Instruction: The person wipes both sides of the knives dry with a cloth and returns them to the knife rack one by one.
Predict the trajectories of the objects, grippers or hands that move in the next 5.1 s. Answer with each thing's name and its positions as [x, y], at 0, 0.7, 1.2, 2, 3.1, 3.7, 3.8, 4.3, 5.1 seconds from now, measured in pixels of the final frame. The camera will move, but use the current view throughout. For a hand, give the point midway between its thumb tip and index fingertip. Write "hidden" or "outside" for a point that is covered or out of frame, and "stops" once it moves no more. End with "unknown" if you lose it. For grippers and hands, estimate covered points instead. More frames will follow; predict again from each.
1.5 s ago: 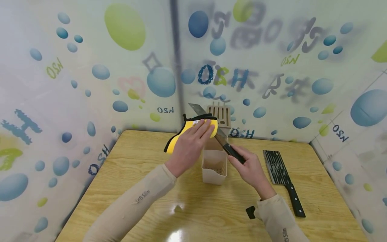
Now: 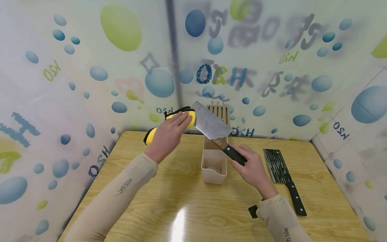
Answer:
yellow cloth with black trim: [170, 124] [170, 119] [170, 118] [171, 120] [173, 121] [174, 121] [174, 121] [176, 124] [178, 128]
left hand: [184, 121] [182, 114] [183, 113] [184, 117] [189, 122] [190, 121] [190, 122] [190, 126] [193, 131]

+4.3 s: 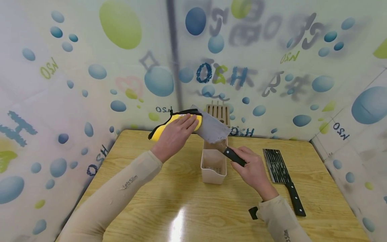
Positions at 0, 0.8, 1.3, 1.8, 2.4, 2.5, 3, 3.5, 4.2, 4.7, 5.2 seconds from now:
yellow cloth with black trim: [175, 124] [177, 128] [179, 127] [182, 126] [185, 128] [185, 129] [192, 132] [197, 133] [196, 135] [191, 135] [187, 134]
steel cleaver with black handle: [215, 134] [215, 135] [214, 135] [213, 136] [213, 137] [213, 137] [215, 141] [215, 143] [216, 142] [217, 136] [216, 135]
left hand: [190, 125] [192, 130] [194, 129] [198, 127] [201, 130] [202, 131] [208, 136] [214, 139] [212, 139] [206, 138] [202, 134]

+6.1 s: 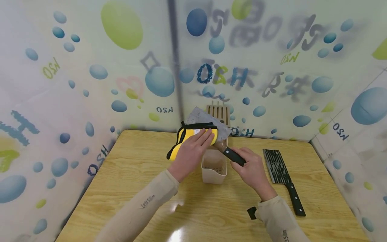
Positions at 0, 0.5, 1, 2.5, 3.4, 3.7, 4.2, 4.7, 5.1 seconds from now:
yellow cloth with black trim: [191, 140] [195, 142] [199, 146] [205, 150] [198, 144] [196, 142] [192, 140] [192, 138] [196, 139]
left hand: [205, 140] [209, 142] [213, 145] [221, 151] [211, 143] [210, 142] [206, 140] [206, 138] [211, 139]

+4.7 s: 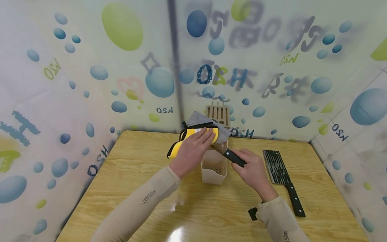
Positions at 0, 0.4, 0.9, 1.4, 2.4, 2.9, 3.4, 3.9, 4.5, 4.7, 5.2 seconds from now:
yellow cloth with black trim: [192, 138] [195, 139] [199, 139] [199, 138] [192, 135] [188, 131] [183, 128] [179, 125] [178, 125] [179, 125] [182, 128]
left hand: [206, 138] [211, 140] [215, 140] [215, 140] [207, 135] [202, 130] [197, 126] [193, 123] [192, 122] [192, 123] [196, 126]

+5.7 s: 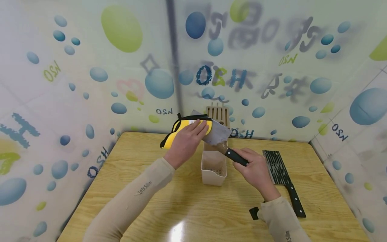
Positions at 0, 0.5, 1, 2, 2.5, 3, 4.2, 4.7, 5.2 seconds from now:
yellow cloth with black trim: [185, 130] [190, 132] [196, 135] [201, 141] [205, 144] [205, 143] [193, 134] [188, 133] [185, 132]
left hand: [201, 130] [205, 133] [212, 137] [218, 144] [224, 148] [224, 148] [209, 136] [203, 132] [199, 131]

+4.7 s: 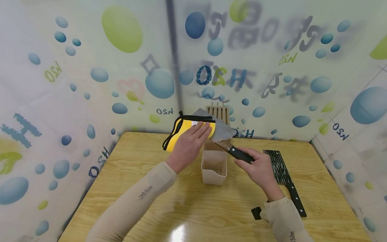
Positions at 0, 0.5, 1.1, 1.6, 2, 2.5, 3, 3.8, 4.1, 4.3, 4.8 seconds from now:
yellow cloth with black trim: [188, 132] [185, 132] [186, 133] [188, 135] [183, 136] [173, 139] [166, 147] [166, 157] [168, 163] [169, 165] [172, 165]
steel cleaver with black handle: [223, 135] [223, 136] [222, 137] [223, 136] [224, 133] [226, 130] [229, 128] [233, 127] [235, 126] [235, 126] [238, 125]
left hand: [203, 132] [199, 130] [200, 132] [202, 135] [195, 134] [183, 134] [176, 141] [177, 152] [179, 156] [180, 159] [186, 160]
right hand: [233, 154] [234, 155] [234, 155] [234, 154] [235, 153] [238, 150] [240, 147] [244, 146] [244, 146] [244, 146] [247, 144]

